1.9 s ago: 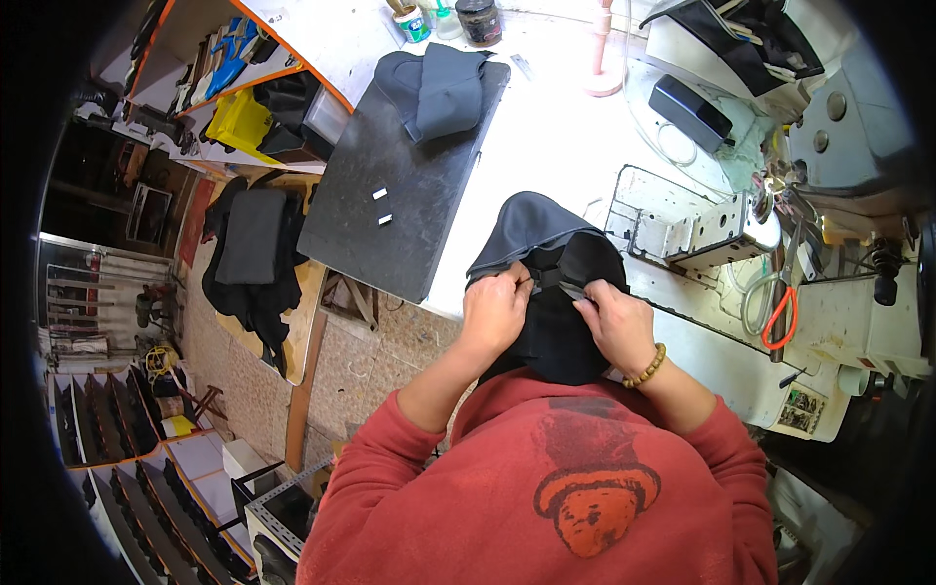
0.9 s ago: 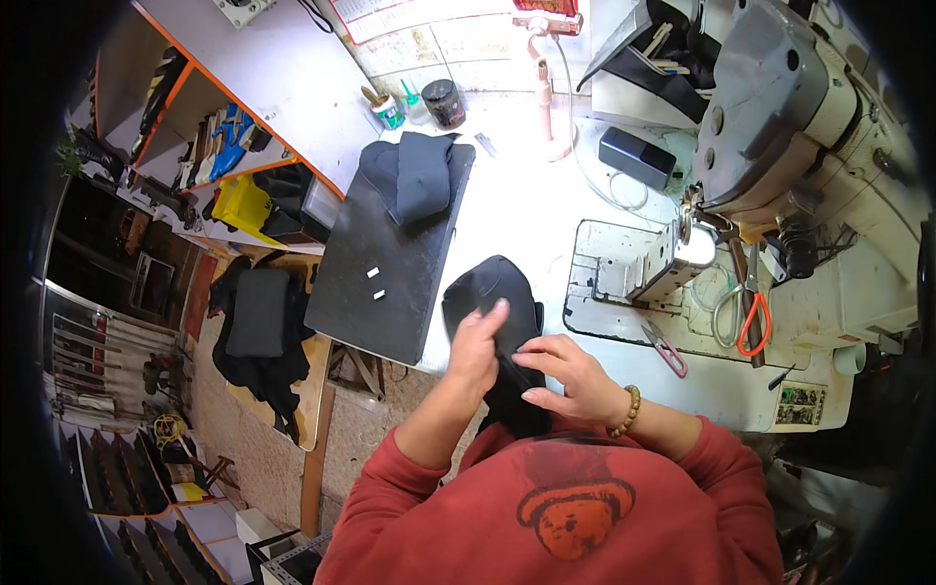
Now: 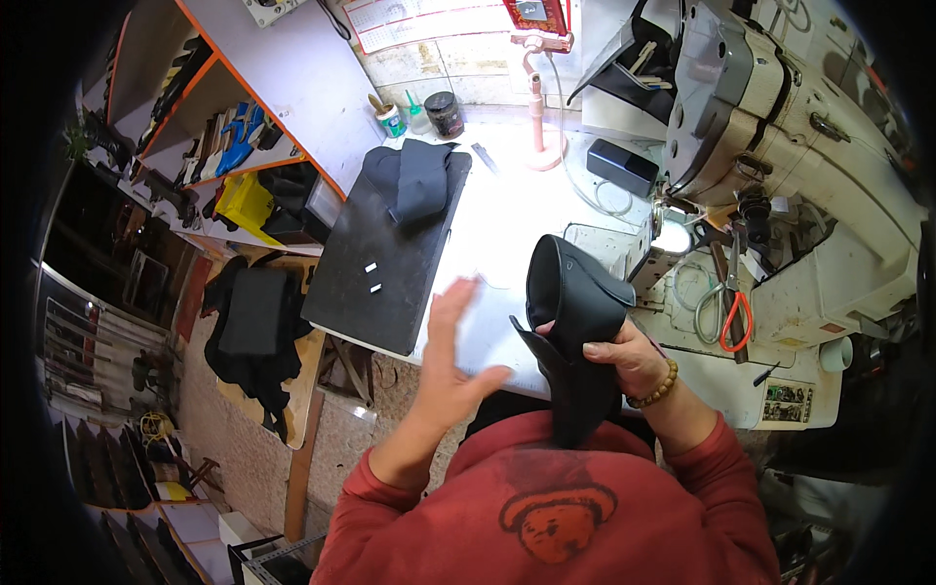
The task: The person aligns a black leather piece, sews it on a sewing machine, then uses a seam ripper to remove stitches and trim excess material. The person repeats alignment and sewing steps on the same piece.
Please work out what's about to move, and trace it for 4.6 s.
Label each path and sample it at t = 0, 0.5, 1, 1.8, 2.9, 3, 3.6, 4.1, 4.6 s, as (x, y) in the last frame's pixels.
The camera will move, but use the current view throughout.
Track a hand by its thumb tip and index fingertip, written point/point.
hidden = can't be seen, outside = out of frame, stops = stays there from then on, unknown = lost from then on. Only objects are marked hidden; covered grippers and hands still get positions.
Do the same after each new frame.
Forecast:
black leather shoe upper: (576, 329) (578, 344) (573, 337) (565, 370) (564, 391) (566, 400) (553, 337) (560, 316) (566, 303)
left hand: (506, 359)/(472, 290) (555, 363)/(544, 348) (512, 420)/(512, 314) (512, 411)/(528, 374) (477, 432)/(515, 393) (472, 441)/(517, 402) (516, 371)/(535, 360) (521, 314)/(513, 272) (537, 303)/(534, 301)
right hand: (587, 352)/(557, 324) (573, 376)/(567, 337) (584, 390)/(578, 383) (591, 409)/(574, 388) (592, 410)/(577, 394) (595, 416)/(577, 398) (577, 380)/(557, 369) (559, 321)/(551, 289) (604, 275)/(595, 261)

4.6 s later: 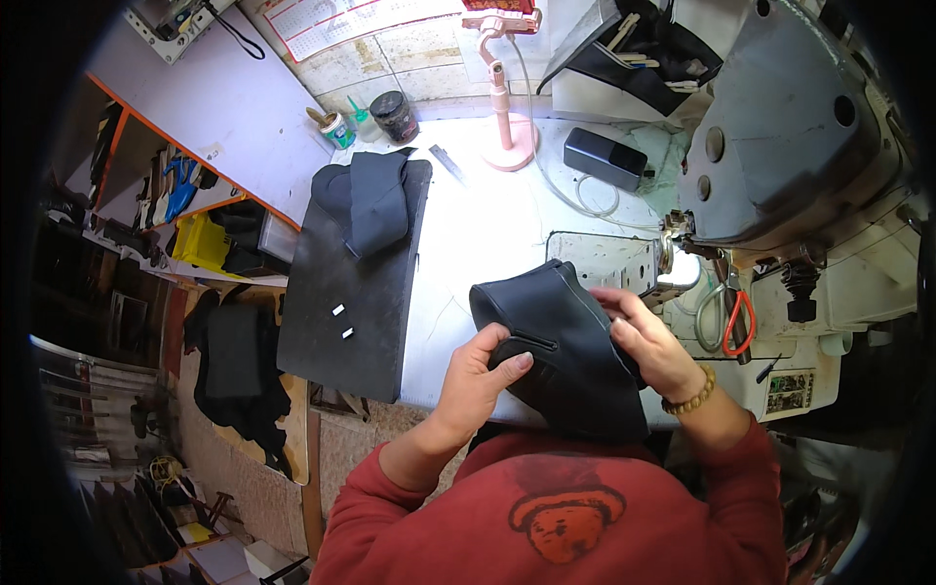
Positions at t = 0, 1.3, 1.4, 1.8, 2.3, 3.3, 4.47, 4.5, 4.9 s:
black leather shoe upper: (562, 348) (518, 378) (521, 378) (525, 380) (540, 359) (555, 359) (604, 384) (607, 382) (606, 393)
left hand: (529, 353)/(525, 348) (490, 417)/(498, 425) (495, 419)/(508, 433) (515, 435)/(520, 389) (541, 409)/(544, 363) (503, 350)/(517, 338) (586, 377)/(594, 347) (588, 377)/(595, 346) (590, 416)/(594, 349)
right hand: (604, 317)/(589, 290) (596, 482)/(593, 461) (601, 484)/(600, 463) (586, 478)/(573, 456) (584, 394)/(570, 366) (581, 351)/(565, 329) (619, 386)/(599, 358) (619, 383)/(598, 357) (618, 384)/(598, 366)

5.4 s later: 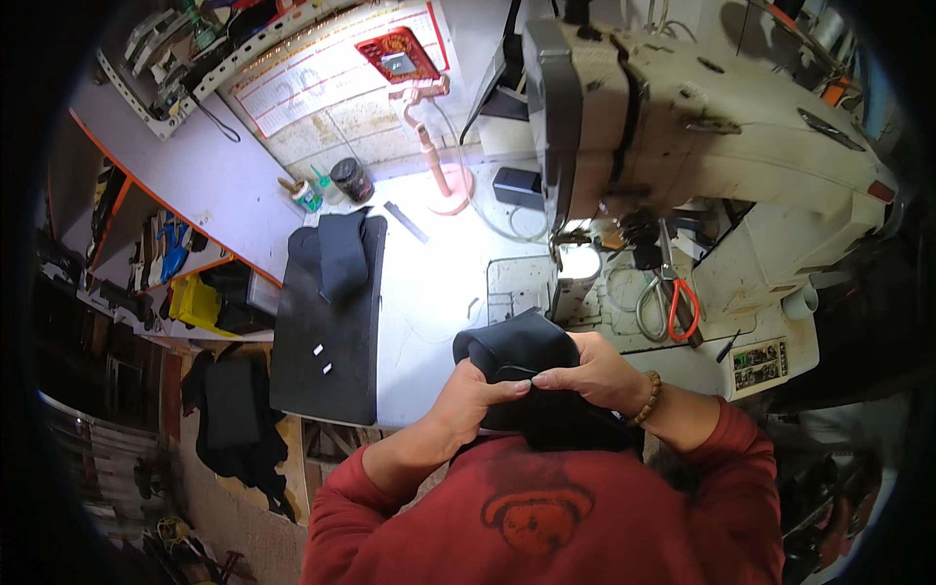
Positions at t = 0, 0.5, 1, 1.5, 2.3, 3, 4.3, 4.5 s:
black leather shoe upper: (529, 373) (572, 341) (574, 338) (585, 317) (595, 311) (572, 308) (589, 310) (590, 310)
left hand: (529, 386)/(529, 346) (535, 323)/(538, 298) (526, 312)/(535, 302) (545, 273)/(551, 252) (540, 265)/(557, 260) (541, 270)/(556, 268) (556, 281)/(561, 260) (554, 277)/(561, 264)
right hand: (538, 379)/(523, 360) (596, 321)/(588, 292) (589, 305)/(572, 290) (603, 270)/(594, 270) (616, 259)/(602, 253) (573, 285)/(578, 258) (884, 204)/(887, 173) (883, 139)/(886, 139)

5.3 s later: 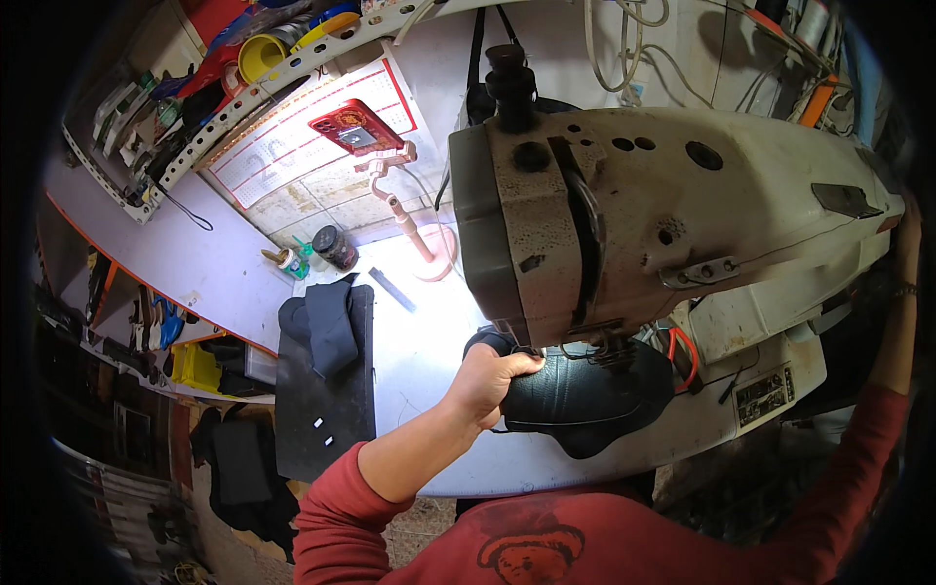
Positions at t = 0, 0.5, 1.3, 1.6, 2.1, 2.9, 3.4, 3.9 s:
right hand: (906, 195)/(904, 176) (905, 210)/(908, 196) (905, 193)/(900, 173) (905, 202)/(904, 188) (906, 195)/(904, 178) (906, 202)/(905, 191) (892, 162)/(884, 159) (901, 181)/(898, 163)

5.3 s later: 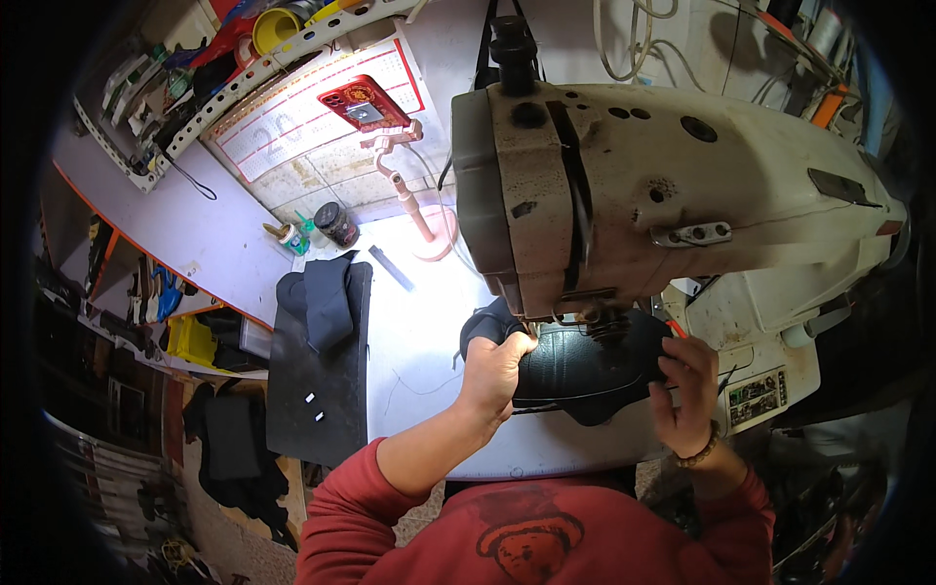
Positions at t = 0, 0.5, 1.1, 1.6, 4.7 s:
right hand: (654, 386)/(661, 363) (683, 372)/(691, 351) (894, 262)/(903, 230) (907, 208)/(908, 193) (905, 209)/(908, 188)

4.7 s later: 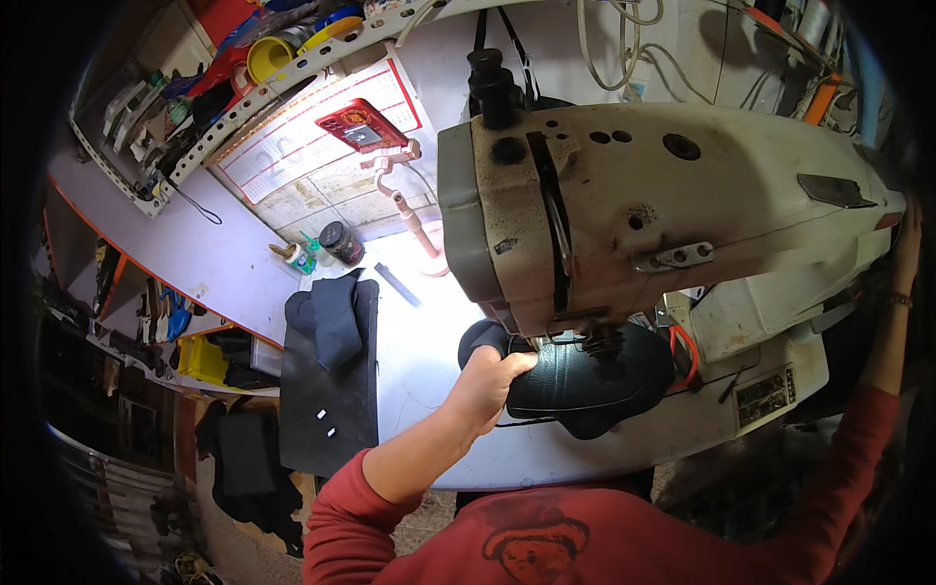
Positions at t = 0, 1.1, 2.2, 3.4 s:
right hand: (905, 196)/(907, 174) (788, 340)/(813, 325) (791, 339)/(815, 323) unknown

